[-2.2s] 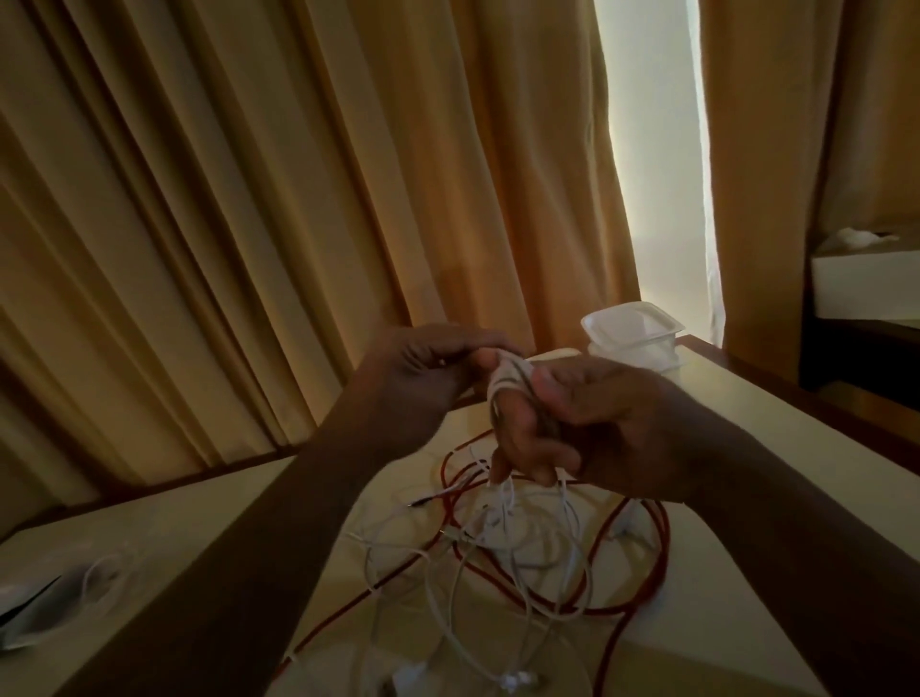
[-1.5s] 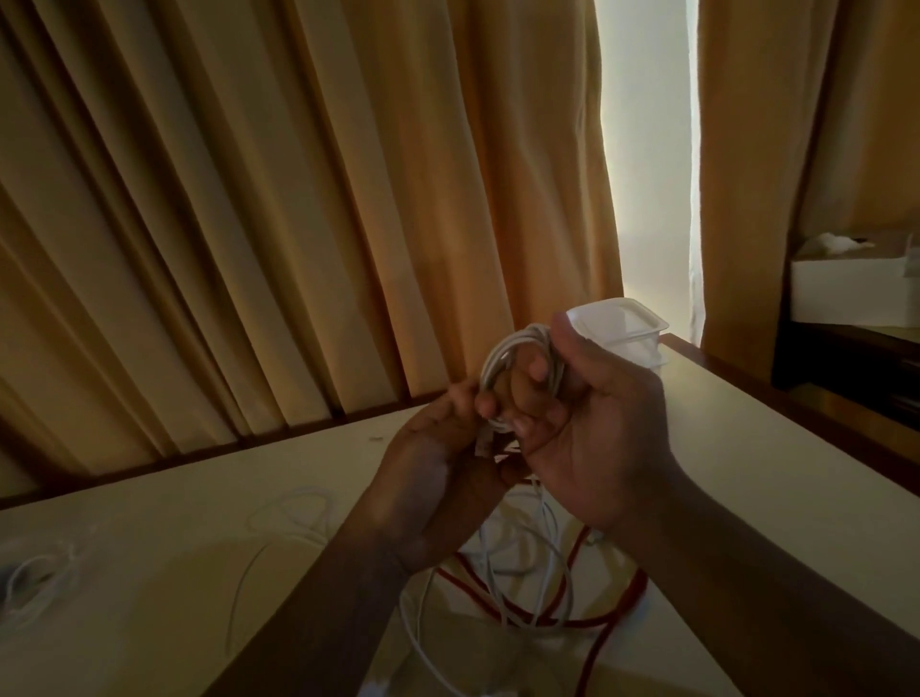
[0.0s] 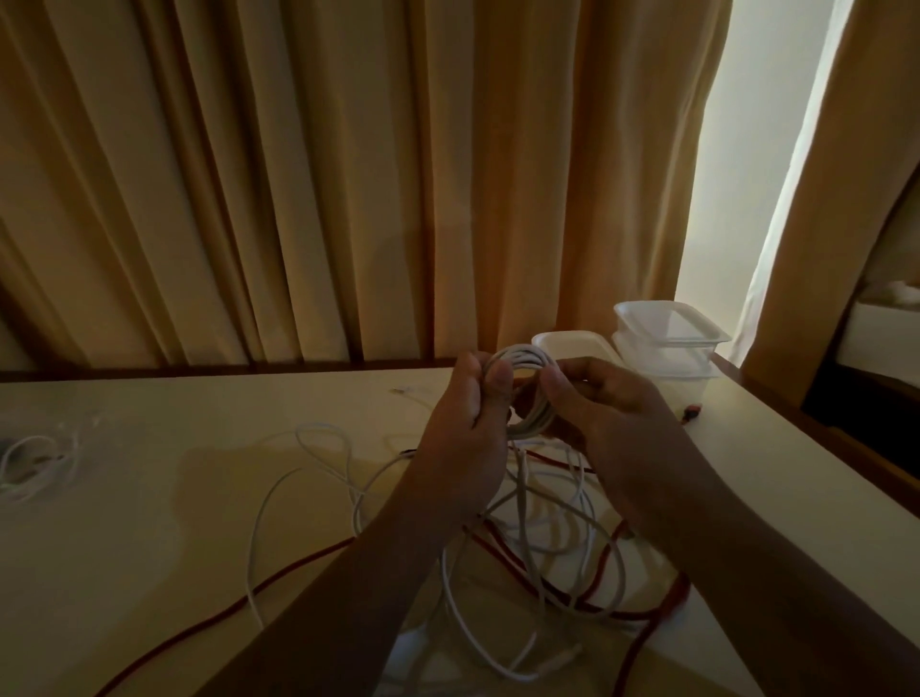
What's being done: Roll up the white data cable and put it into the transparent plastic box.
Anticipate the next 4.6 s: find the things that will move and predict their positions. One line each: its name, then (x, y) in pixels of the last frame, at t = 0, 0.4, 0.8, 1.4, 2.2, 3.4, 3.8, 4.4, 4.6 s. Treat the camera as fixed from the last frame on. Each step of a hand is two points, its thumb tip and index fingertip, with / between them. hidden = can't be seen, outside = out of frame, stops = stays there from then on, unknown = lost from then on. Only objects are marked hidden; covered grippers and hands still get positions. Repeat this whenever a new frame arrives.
white data cable: (520, 385) (527, 394) (534, 390) (506, 417) (514, 424) (554, 369) (536, 374) (525, 379) (531, 383)
left hand: (510, 363)/(525, 367) (511, 365)/(518, 389) (505, 353)/(539, 373) (491, 377)/(517, 380) (507, 377)/(532, 380) (521, 385)/(541, 361) (514, 378)/(525, 361) (500, 377)/(517, 358) (507, 376)/(522, 359)
right hand: (548, 369)/(528, 374) (548, 380)/(520, 372) (532, 407)/(520, 364) (504, 425)/(499, 411) (494, 467)/(497, 445) (537, 413)/(554, 402) (535, 415)/(528, 390) (533, 416)/(536, 377) (524, 424)/(540, 399)

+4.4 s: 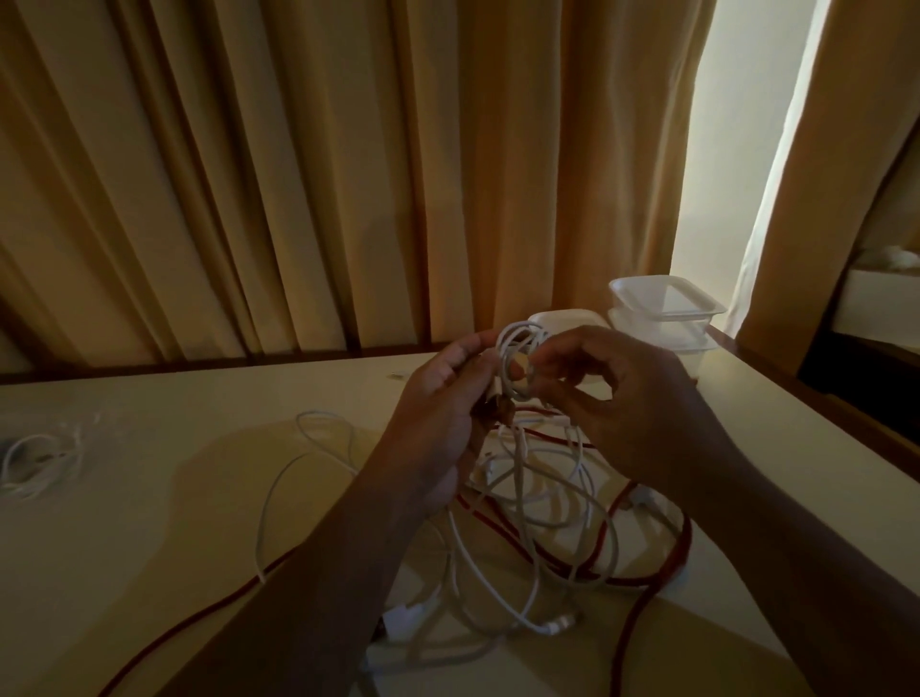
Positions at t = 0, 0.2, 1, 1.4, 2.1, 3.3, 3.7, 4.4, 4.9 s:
white data cable: (520, 356) (526, 360) (528, 397) (533, 398) (535, 389) (518, 386) (516, 389) (529, 418) (542, 419)
left hand: (495, 356)/(512, 337) (502, 354)/(517, 337) (506, 367)/(544, 358) (505, 364)/(529, 352) (503, 359)/(502, 330) (520, 384)/(509, 354) (511, 398)/(491, 369) (519, 416)/(493, 398) (534, 415)/(511, 394)
right hand: (528, 392)/(530, 354) (520, 401)/(535, 375) (514, 404)/(517, 343) (514, 382)/(519, 387) (532, 356)/(539, 378) (537, 358)/(506, 366) (531, 363)/(515, 367) (531, 383)/(512, 397) (543, 398)/(518, 414)

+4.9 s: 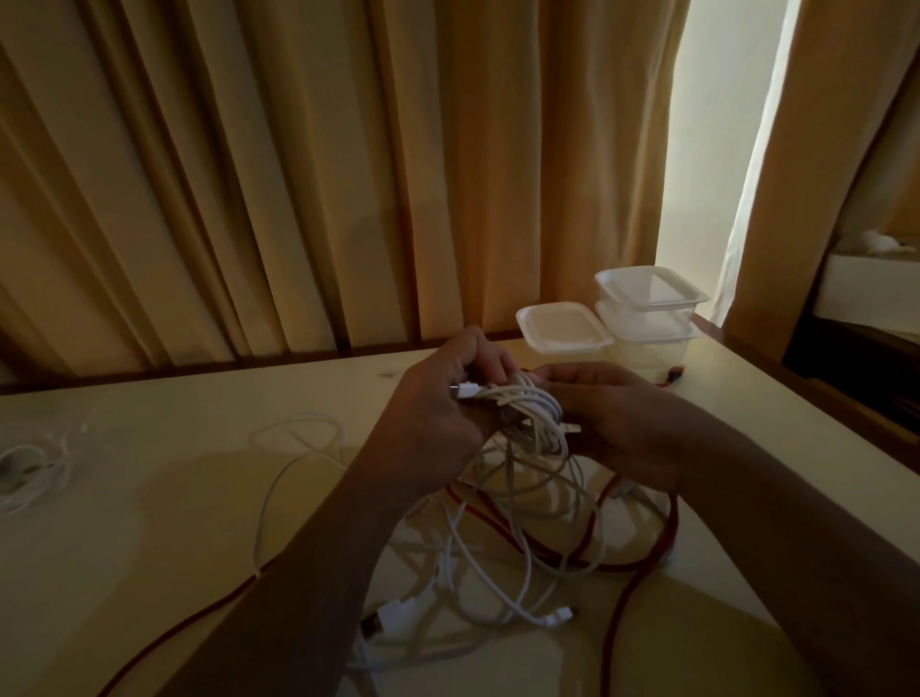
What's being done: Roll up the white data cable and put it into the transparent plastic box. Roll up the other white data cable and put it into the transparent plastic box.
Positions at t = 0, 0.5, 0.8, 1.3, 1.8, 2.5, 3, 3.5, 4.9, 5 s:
white data cable: (529, 411) (538, 423) (536, 397) (513, 373) (493, 381) (119, 395) outside (17, 482) hidden hidden
transparent plastic box: (647, 309) (647, 309) (647, 309) (647, 309) (647, 309) hidden hidden hidden (673, 314) (675, 314)
white plastic box lid: (650, 287) (650, 287) (650, 287) (650, 287) (650, 287) hidden hidden hidden (669, 277) (672, 276)
left hand: (522, 408)/(498, 388) (532, 429)/(509, 401) (523, 399)/(500, 387) (496, 352)/(489, 361) (474, 350)/(477, 357) (53, 369)/(77, 382) outside (17, 465)/(23, 463) (668, 313)/(655, 284) (660, 311)/(658, 291)
right hand: (530, 390)/(506, 407) (534, 396)/(511, 416) (559, 363)/(539, 378) (586, 342)/(564, 350) (546, 361)/(528, 365) (167, 382)/(164, 368) (26, 457)/(35, 424) (44, 498)/(28, 455) (713, 311)/(696, 317) (711, 307)/(696, 307)

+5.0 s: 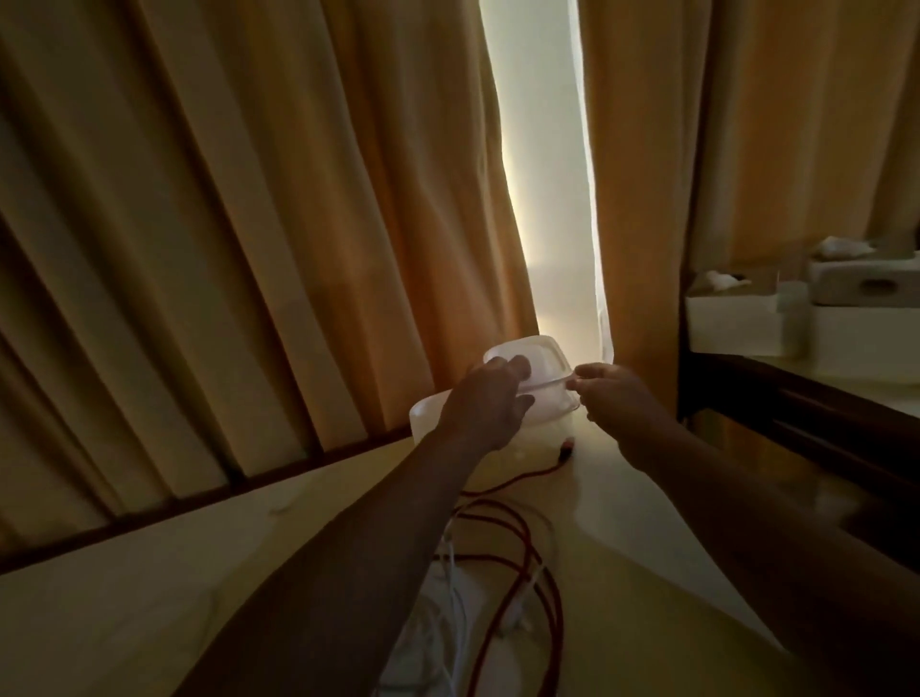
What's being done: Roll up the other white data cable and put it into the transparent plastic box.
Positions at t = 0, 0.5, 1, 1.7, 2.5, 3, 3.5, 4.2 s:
transparent plastic box: (543, 398) (441, 373) outside outside outside outside stops
white plastic box lid: (530, 362) (414, 336) outside outside outside outside outside outside
left hand: (533, 394)/(530, 372) (436, 375)/(412, 365) outside outside unknown
right hand: (575, 385)/(563, 386) (447, 350)/(445, 322) outside outside outside outside/(10, 662) outside/(15, 658) outside

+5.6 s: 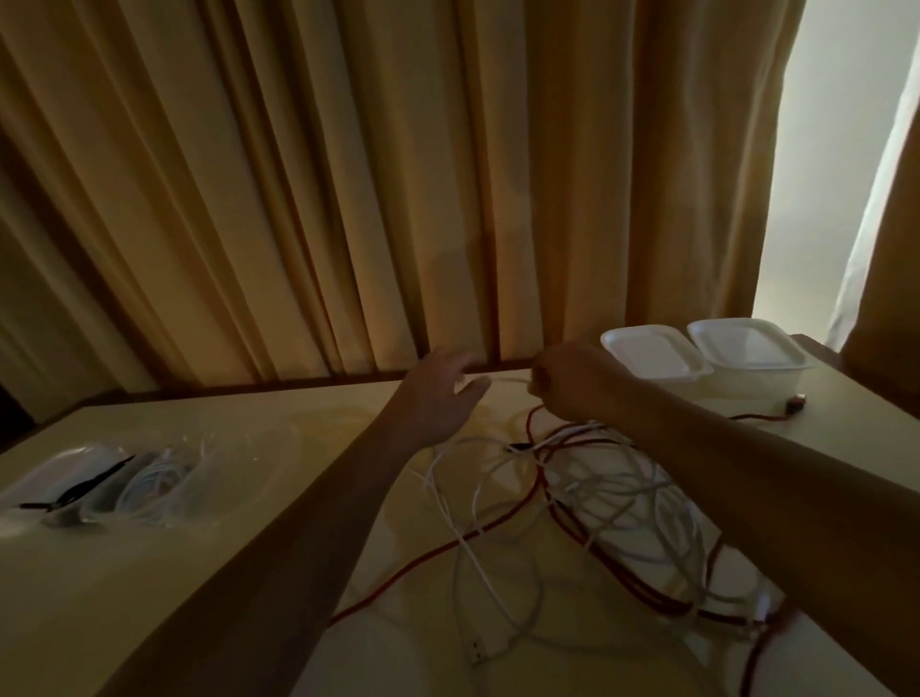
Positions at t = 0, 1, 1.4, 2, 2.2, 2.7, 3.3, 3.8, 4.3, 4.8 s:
white data cable: (582, 424) (554, 210) (565, 202) (555, 211) (638, 196) (585, 187) (579, 166) (615, 202) (598, 292) (593, 348)
thin white cable: (438, 496) (396, 441) (393, 453) (480, 419) (485, 427) (478, 433) (514, 459) (460, 547) stops
left hand: (487, 374)/(486, 352) (406, 234)/(443, 242) (466, 260)/(492, 278) (470, 136)/(496, 151) (459, 183)/(473, 225) (563, 187)/(567, 208) (569, 171)/(590, 232) (541, 284)/(517, 300) (513, 290)/(493, 196) (451, 324)/(476, 304)
right hand: (539, 386)/(539, 385) (527, 304)/(576, 289) (581, 266)/(565, 272) (644, 300)/(648, 319) (690, 211)/(659, 243) (608, 186)/(614, 193) (568, 232)/(557, 267) (655, 251)/(620, 312) (593, 284)/(586, 344) (630, 349)/(625, 400)

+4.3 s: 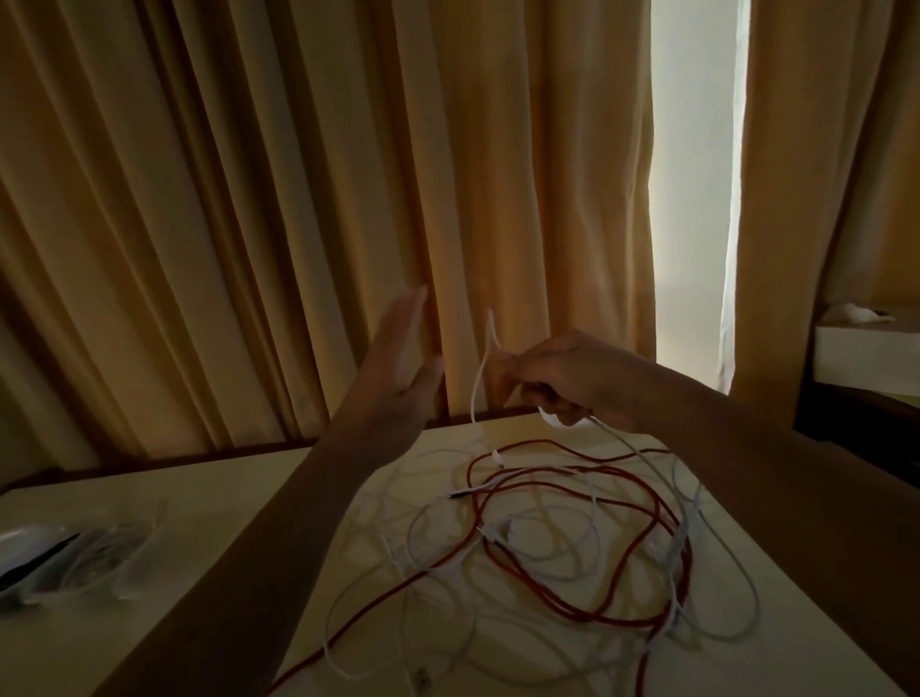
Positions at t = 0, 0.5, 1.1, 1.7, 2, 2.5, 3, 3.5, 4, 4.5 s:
white data cable: (503, 359) (510, 403) (503, 424) (511, 453) (529, 433) (534, 442) (558, 407) (569, 413) (563, 401) (577, 469)
left hand: (441, 359)/(422, 288) (395, 388)/(416, 369) (496, 419)/(509, 446) (498, 411)/(499, 416) (517, 442)/(537, 459) (515, 405)/(515, 405) (555, 470)/(556, 486) (530, 454)/(548, 469) (545, 412)/(564, 426) (534, 435)/(560, 428)
right hand: (499, 353)/(498, 400) (534, 402)/(534, 443) (526, 377)/(511, 391) (504, 439)/(495, 480) (537, 404)/(511, 410) (539, 421)/(519, 463) (534, 429)/(515, 442) (581, 385)/(544, 399) (580, 373)/(557, 406) (558, 428)/(544, 475)

